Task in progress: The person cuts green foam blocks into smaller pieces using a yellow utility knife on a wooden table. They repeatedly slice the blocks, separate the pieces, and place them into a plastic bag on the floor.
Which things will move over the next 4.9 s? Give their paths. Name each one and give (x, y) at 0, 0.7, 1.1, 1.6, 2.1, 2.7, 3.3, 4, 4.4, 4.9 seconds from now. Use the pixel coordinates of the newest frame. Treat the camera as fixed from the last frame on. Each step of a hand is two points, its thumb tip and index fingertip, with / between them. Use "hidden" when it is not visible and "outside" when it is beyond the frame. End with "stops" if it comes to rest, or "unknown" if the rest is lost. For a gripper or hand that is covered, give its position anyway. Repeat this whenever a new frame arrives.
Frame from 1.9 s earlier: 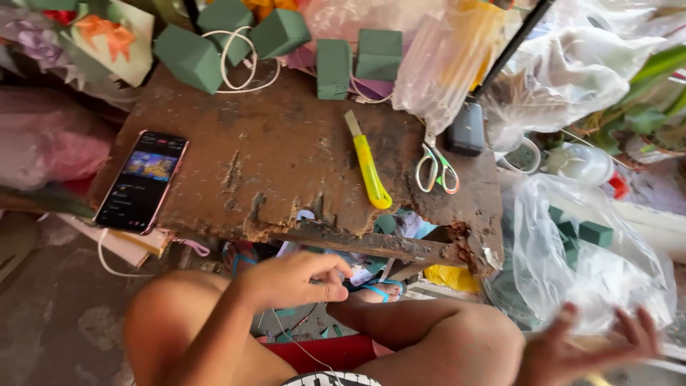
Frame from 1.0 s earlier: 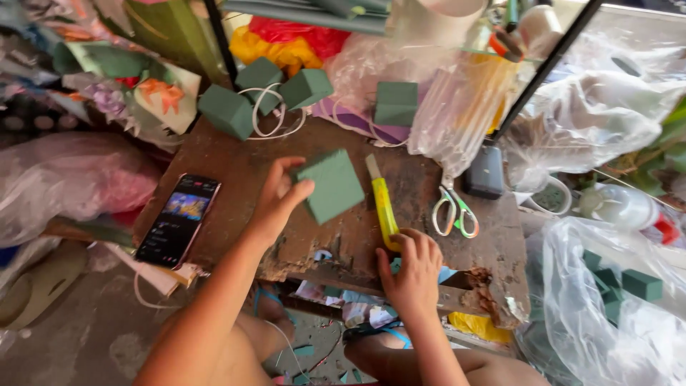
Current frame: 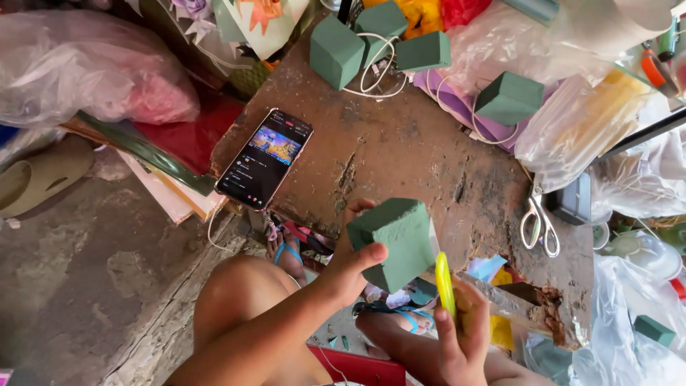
yellow utility knife: (444, 281) (393, 318) (395, 324) (395, 318) (400, 313) (411, 306) (457, 270) (494, 283) (476, 250) (425, 191)
green foam block: (393, 243) (349, 257) (345, 260) (345, 261) (347, 268) (352, 277) (368, 276) (396, 184) (397, 182) (388, 176)
left hand: (382, 250)/(372, 210) (333, 290)/(337, 220) (333, 297)/(335, 224) (337, 297)/(334, 226) (335, 304)/(336, 232) (342, 322)/(340, 241) (323, 262)/(358, 221) (403, 220)/(397, 132) (403, 219)/(372, 148) (395, 211)/(374, 159)
right hand: (441, 312)/(453, 282) (398, 345)/(411, 312) (401, 347)/(409, 316) (402, 341)/(408, 313) (405, 336)/(413, 309) (416, 332)/(425, 303) (460, 299)/(447, 286) (485, 312)/(480, 300) (488, 289)/(493, 265) (454, 223)/(442, 194)

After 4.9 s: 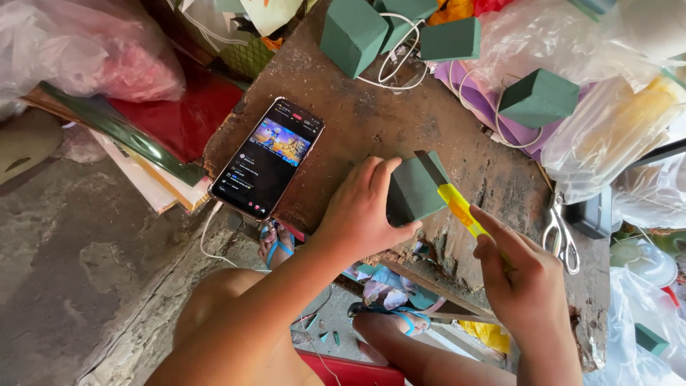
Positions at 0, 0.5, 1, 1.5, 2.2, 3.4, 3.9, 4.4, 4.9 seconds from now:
yellow utility knife: (458, 206) (451, 203) (451, 203) (454, 201) (459, 214) (433, 240) (446, 248) (484, 201) (484, 201)
green foam block: (416, 188) (415, 188) (414, 188) (415, 188) (419, 188) (417, 187) (422, 153) (462, 249) (431, 234)
left hand: (417, 224)/(398, 165) (416, 222)/(397, 164) (416, 222)/(397, 163) (416, 221)/(397, 163) (417, 220)/(398, 163) (413, 219)/(396, 163) (422, 203)/(381, 128) (425, 277)/(462, 221) (447, 241)/(439, 200)
right hand: (488, 244)/(476, 211) (490, 243)/(470, 208) (486, 241)/(471, 207) (491, 243)/(474, 208) (495, 254)/(478, 222) (460, 277)/(446, 247) (471, 286)/(459, 260) (535, 269)/(520, 207) (491, 266)/(483, 218)

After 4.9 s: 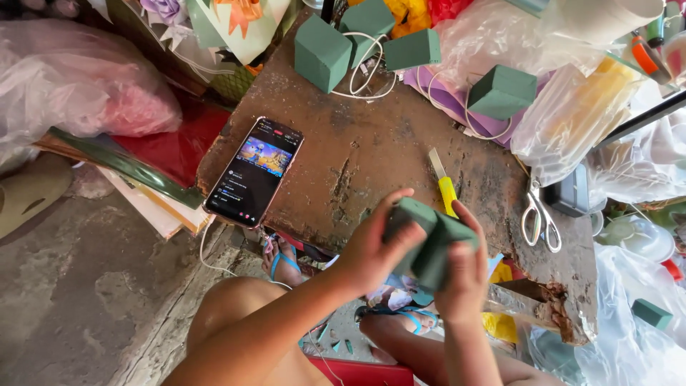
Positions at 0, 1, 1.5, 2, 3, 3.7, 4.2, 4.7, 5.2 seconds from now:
yellow utility knife: (447, 193) (472, 211) (411, 237) (397, 225) (500, 266) (589, 328) (548, 302) (521, 283) (517, 271)
green foam block: (411, 227) (367, 197) (370, 199) (373, 199) (361, 170) (404, 164) stops
green foam piece: (447, 252) (474, 155) (474, 155) (474, 155) (474, 155) (519, 175) (491, 227) (498, 233) (497, 231)
left hand: (417, 228)/(411, 194) (354, 217)/(335, 196) (361, 218)/(338, 199) (360, 221)/(340, 196) (379, 191)/(363, 155) (526, 188)/(494, 173) (463, 258)/(502, 229) (466, 254)/(493, 248) (462, 255)/(491, 247)
right hand: (459, 247)/(455, 207) (470, 231)/(483, 231) (424, 262)/(427, 245) (416, 250)/(413, 223) (500, 296)/(515, 267) (589, 356)/(605, 334) (552, 328)/(559, 303) (537, 312)/(542, 282) (540, 299)/(537, 271)

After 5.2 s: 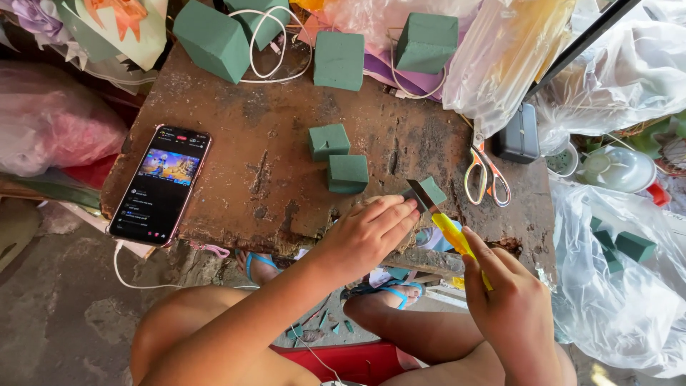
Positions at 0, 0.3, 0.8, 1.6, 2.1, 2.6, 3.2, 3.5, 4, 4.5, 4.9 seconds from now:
yellow utility knife: (452, 234) (448, 232) (430, 237) (436, 164) stops
green foam block: (329, 142) (329, 142) (329, 142) (324, 140) (351, 160) (367, 175) hidden hidden hidden hidden hidden
green foam piece: (424, 195) (423, 194) (420, 196) (409, 193) (366, 163) (394, 185) hidden hidden hidden hidden hidden
small green foam cube: (347, 174) (347, 174) (347, 174) (347, 174) (362, 179) (376, 203) hidden hidden hidden hidden hidden
clear plastic bag of foam pieces: (618, 273) (618, 273) (618, 273) (618, 273) (618, 273) (618, 273) (618, 273) (604, 280) (685, 279) (617, 248) (617, 248)
left hand: (393, 227)/(418, 214) (392, 226)/(417, 213) (405, 220)/(414, 213) (336, 152)/(327, 117) (353, 170)/(348, 134) (383, 174)/(384, 161) outside (588, 286)/(555, 261) (658, 309)/(630, 270) (579, 336)/(589, 321) (392, 139)/(395, 131)
right hand: (475, 260)/(468, 230) (470, 260)/(464, 230) (448, 265)/(443, 237) (372, 196)/(410, 152) (344, 195)/(354, 151) (366, 206)/(387, 175) outside (653, 318)/(685, 324) outside unknown

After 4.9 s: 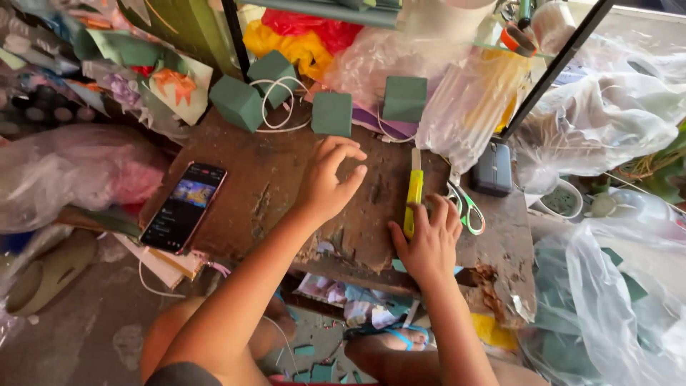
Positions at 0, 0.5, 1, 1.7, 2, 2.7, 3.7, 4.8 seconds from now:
yellow utility knife: (414, 195) (414, 195) (413, 198) (420, 200) (390, 192) (330, 204) (336, 216) (342, 222)
green foam block: (404, 99) (408, 101) (313, 171) (291, 196) (294, 195) (287, 190) stops
left hand: (363, 168)/(362, 161) (402, 117)/(399, 72) (309, 199)/(297, 157) (309, 240)/(301, 211) (303, 227)/(302, 217) (295, 214)/(295, 215) stops
right hand: (396, 226)/(414, 207) (406, 228)/(415, 209) (402, 228)/(411, 207) (424, 216)/(426, 199) (391, 208)/(391, 208) (343, 215)/(327, 195) (353, 227)/(338, 209) (362, 234)/(344, 215)

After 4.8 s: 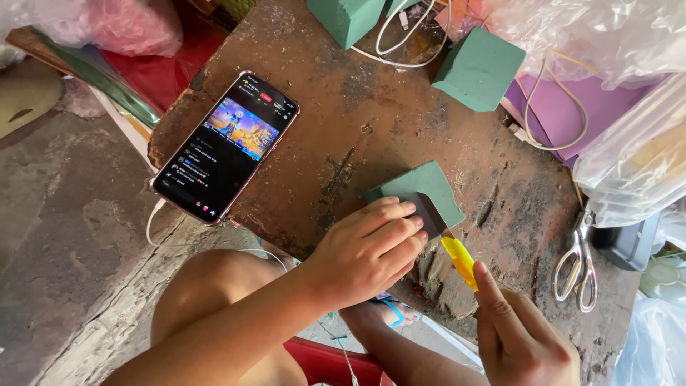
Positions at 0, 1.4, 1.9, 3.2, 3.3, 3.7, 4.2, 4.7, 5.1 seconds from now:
yellow utility knife: (461, 261) (432, 268) (419, 266) (497, 275) stops
green foam block: (419, 199) (426, 213) (301, 168) (485, 384) outside (484, 327) (478, 324) (466, 360) (464, 363)
green foam piece: hidden hidden hidden (325, 385) outside outside outside stops
left hand: (426, 243)/(421, 240) (422, 249)/(417, 193) (366, 266)/(202, 197) (338, 267)/(377, 245) (317, 258)/(372, 243) (337, 301)/(361, 238) (413, 303)/(412, 239) outside/(438, 311) outside/(444, 371)
right hand: (489, 295)/(481, 267) (455, 295)/(446, 264) (447, 285)/(439, 258) outside/(513, 343) outside/(546, 338) (540, 326)/(496, 290) (527, 361)/(509, 320) outside/(499, 345) (481, 376)/(492, 342)

